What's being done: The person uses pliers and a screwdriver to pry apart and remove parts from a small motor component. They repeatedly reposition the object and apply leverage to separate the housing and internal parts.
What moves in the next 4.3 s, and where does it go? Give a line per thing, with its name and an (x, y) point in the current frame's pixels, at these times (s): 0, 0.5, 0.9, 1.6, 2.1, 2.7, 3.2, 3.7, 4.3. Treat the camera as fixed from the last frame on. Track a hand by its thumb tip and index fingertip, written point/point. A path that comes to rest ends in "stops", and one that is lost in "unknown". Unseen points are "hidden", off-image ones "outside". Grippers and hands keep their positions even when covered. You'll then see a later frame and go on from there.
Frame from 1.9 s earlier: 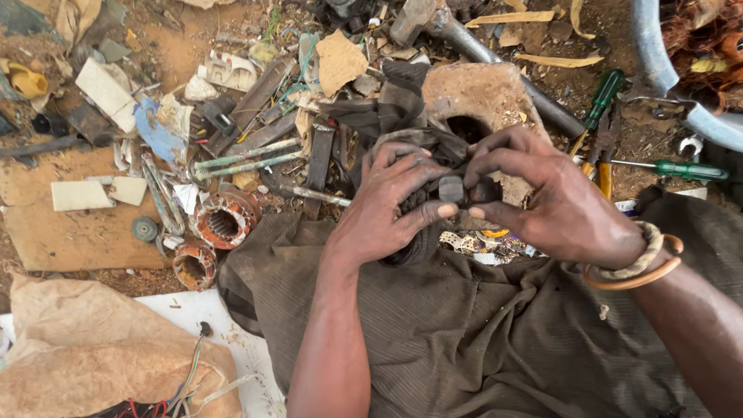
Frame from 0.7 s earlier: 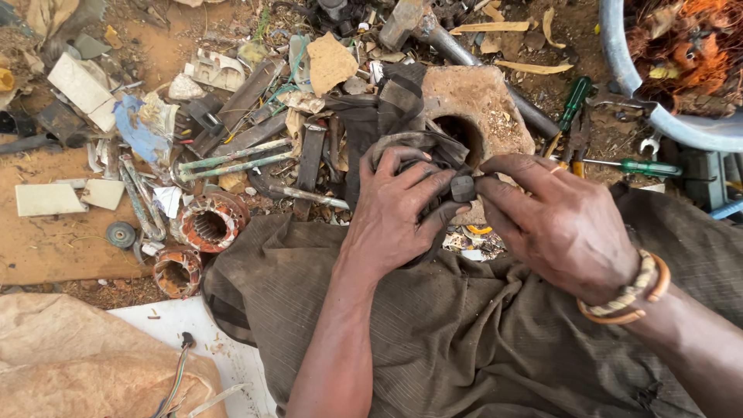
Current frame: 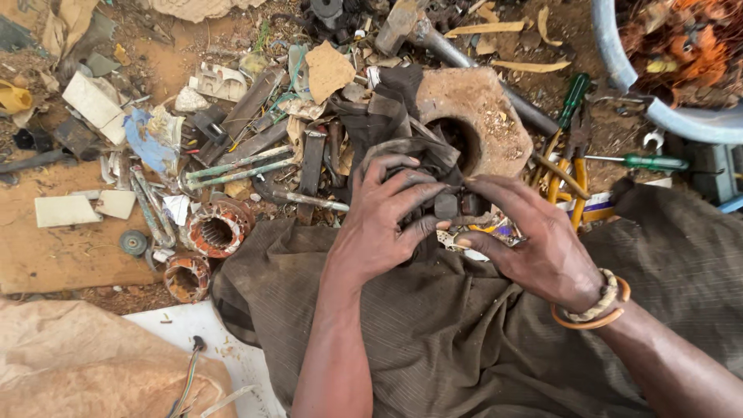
small motor stator with copper coils: (455, 207) (451, 222) (458, 224) (427, 216) (419, 196) (437, 208) (433, 208) (437, 209) (432, 218)
dark cloth rag: (389, 128) (389, 140) (390, 135) (389, 146) (389, 136) (392, 135) (389, 137) (394, 136) (392, 145)
green-handled screwdriver with yellow shaft: (561, 128) (561, 128) (561, 128) (561, 128) (571, 112) (556, 210) (544, 286) (526, 271) (521, 221)
left hand: (443, 232)/(445, 189) (448, 247)/(446, 211) (440, 207)/(448, 193) (440, 248)/(425, 215) (427, 223)/(408, 189) (431, 238)/(426, 200) (424, 245)/(420, 203) (430, 249)/(422, 203) (432, 255)/(423, 219)
right hand: (467, 239)/(472, 184) (473, 241)/(470, 214) (486, 236)/(480, 213) (534, 202)/(539, 172) (570, 137)/(543, 110) (605, 188)/(583, 165) (564, 324)/(557, 281) (543, 307)/(532, 266) (541, 237)/(523, 213)

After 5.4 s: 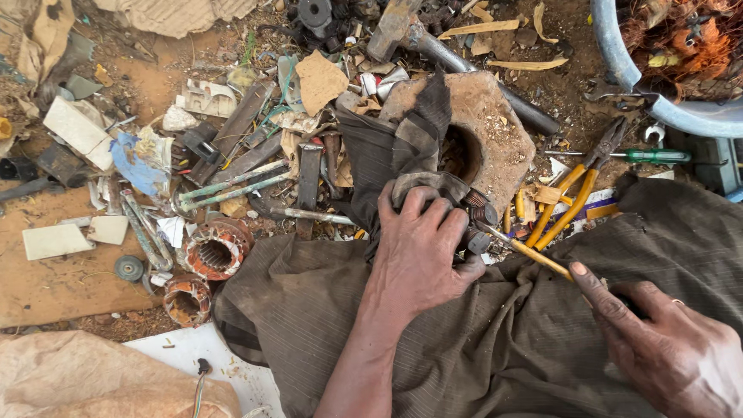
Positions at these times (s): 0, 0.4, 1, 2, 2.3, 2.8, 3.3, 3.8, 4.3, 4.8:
small motor stator with copper coils: (474, 225) (477, 229) (491, 236) (499, 232) (499, 235) (476, 228) (464, 229) (469, 229) (475, 228) (476, 229)
green-handled screwdriver with yellow shaft: (567, 273) (608, 240) (504, 224) (508, 218) (510, 222) (552, 223) (536, 303) (544, 296) (544, 293) (537, 288)
left hand: (479, 260)/(460, 223) (479, 267)/(459, 230) (506, 269)/(480, 216) (501, 270)/(478, 233) (501, 275)/(477, 234) (470, 266)/(457, 220) (494, 280)/(453, 220) (506, 271)/(453, 227) (509, 269)/(460, 227) (514, 272)/(464, 228)
right hand: (608, 327)/(580, 272) (589, 265)/(590, 254) (523, 247)/(507, 208) (525, 249)/(509, 204) (528, 250)/(513, 207) (563, 255)/(564, 219) (555, 343)/(558, 306) (571, 351)/(553, 306) (579, 355)/(552, 306) (572, 351)/(546, 295)

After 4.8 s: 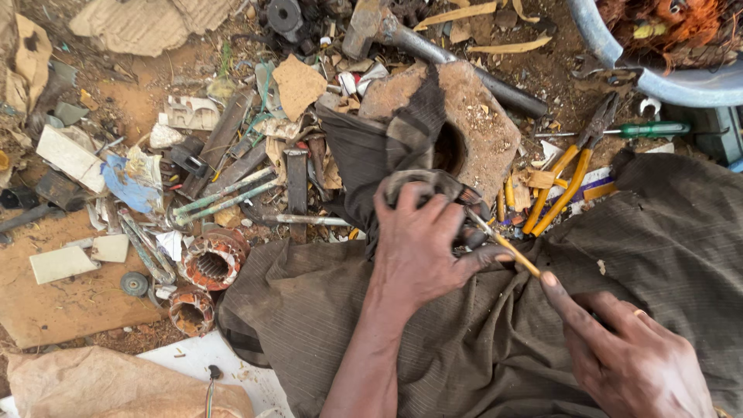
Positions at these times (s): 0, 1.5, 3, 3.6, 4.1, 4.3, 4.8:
small motor stator with copper coils: (470, 219) (469, 230) (461, 237) (472, 242) (485, 243) (470, 223) (488, 216)
dark cloth rag: (387, 149) (387, 150) (391, 148) (396, 155) (398, 156) (389, 155) (414, 177)
green-handled screwdriver with yellow shaft: (537, 274) (603, 244) (487, 198) (497, 213) (523, 206) (545, 212) (557, 239)
left hand: (510, 261)/(459, 219) (496, 261)/(463, 223) (470, 269)/(455, 214) (478, 272)/(461, 231) (483, 281)/(472, 226) (472, 270)/(459, 218) (446, 222)/(435, 199)
right hand: (577, 334)/(548, 280) (604, 264)/(608, 225) (480, 225)/(478, 206) (507, 236)/(488, 208) (507, 224)/(511, 209) (536, 225)/(523, 218) (510, 241)/(511, 177)

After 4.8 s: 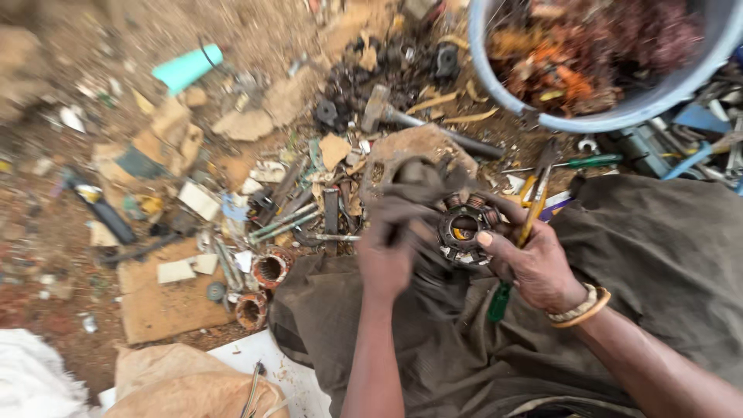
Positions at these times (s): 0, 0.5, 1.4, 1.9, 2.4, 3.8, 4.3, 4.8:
small motor stator with copper coils: (467, 225) (494, 269) (454, 224) (474, 213) (460, 222) (461, 257) (464, 269) (454, 241)
dark cloth rag: (412, 203) (362, 203) stops
green-handled screwdriver with yellow shaft: (521, 238) (558, 269) (521, 211) (540, 213) (574, 217) (582, 232) (577, 240) (546, 229)
left hand: (427, 220)/(419, 206) (479, 263)/(473, 241) (484, 230)/(442, 208) (455, 216)/(448, 197) (441, 224)/(432, 205) (436, 237)/(437, 234) (441, 241)/(446, 238) (405, 226)/(422, 219)
right hand: (483, 239)/(481, 198) (510, 295)/(498, 241) (477, 230)/(471, 195) (493, 223)/(484, 190) (538, 225)/(520, 207) (589, 276)/(534, 230) (610, 275)/(531, 236) (498, 266)/(475, 222)

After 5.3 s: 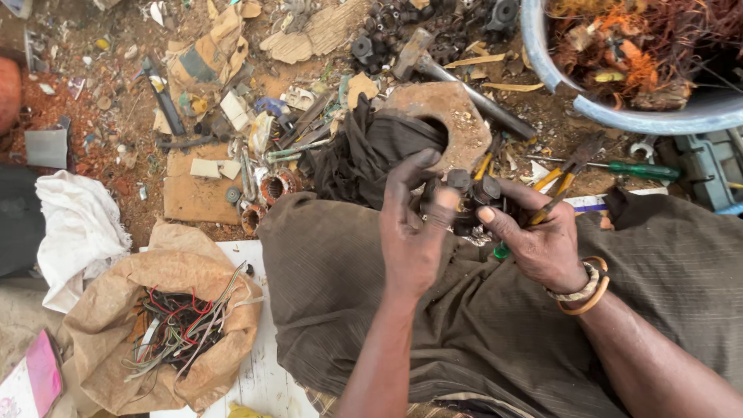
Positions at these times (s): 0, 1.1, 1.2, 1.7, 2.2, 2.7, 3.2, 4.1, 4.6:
small motor stator with copper coils: (468, 202) (495, 225) (495, 226) (479, 217) (488, 214) (486, 213) (484, 210) (497, 222) (492, 222)
green-handled screwdriver with yellow shaft: (536, 217) (542, 247) (540, 249) (526, 228) (552, 231) (548, 227) (549, 232) (556, 226) (556, 230)
left hand: (441, 194)/(434, 164) (485, 239)/(487, 204) (481, 241)/(486, 207) (451, 204)/(454, 193) (466, 224)/(452, 207) (461, 209)/(456, 198) (448, 204)/(454, 197) (468, 224)/(469, 212) (461, 226)/(464, 212)
right hand: (484, 214)/(487, 185) (494, 233)/(494, 198) (494, 234)/(494, 200) (489, 239)/(507, 182) (505, 220)/(506, 190) (506, 217)/(503, 192) (500, 225)/(503, 193) (523, 213)/(506, 187) (521, 220)/(513, 192)

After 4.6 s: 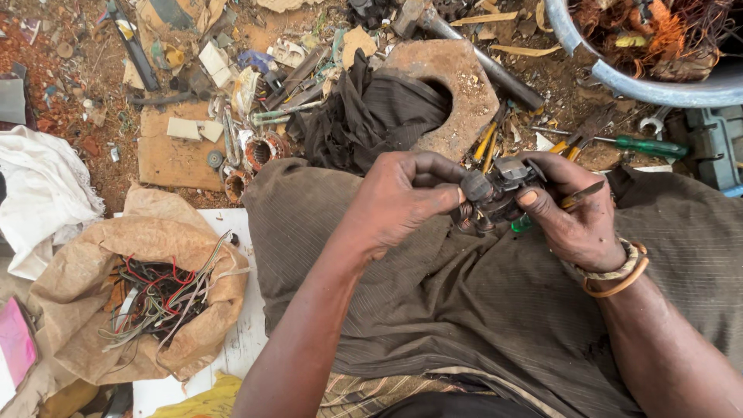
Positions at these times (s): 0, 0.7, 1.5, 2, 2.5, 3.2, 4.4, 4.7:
small motor stator with copper coils: (493, 195) (511, 189) (512, 177) (528, 184) (528, 193) (519, 191) (506, 184) (497, 195)
green-handled screwdriver with yellow shaft: (560, 206) (566, 193) (573, 194) (560, 193) (568, 174) (546, 195) (544, 200) (525, 209)
left hand: (462, 198)/(465, 184) (480, 191)/(489, 177) (495, 214)/(485, 165) (521, 233)/(479, 154) (543, 245)/(496, 172) (535, 245)/(501, 199) (518, 236)/(490, 171) (476, 188)/(493, 143)
right hand: (524, 194)/(517, 165) (542, 182)/(527, 149) (553, 185)/(537, 145) (545, 180)/(527, 132) (538, 181)/(497, 128) (535, 187)/(497, 135) (530, 181)/(507, 142) (510, 182)/(484, 158)

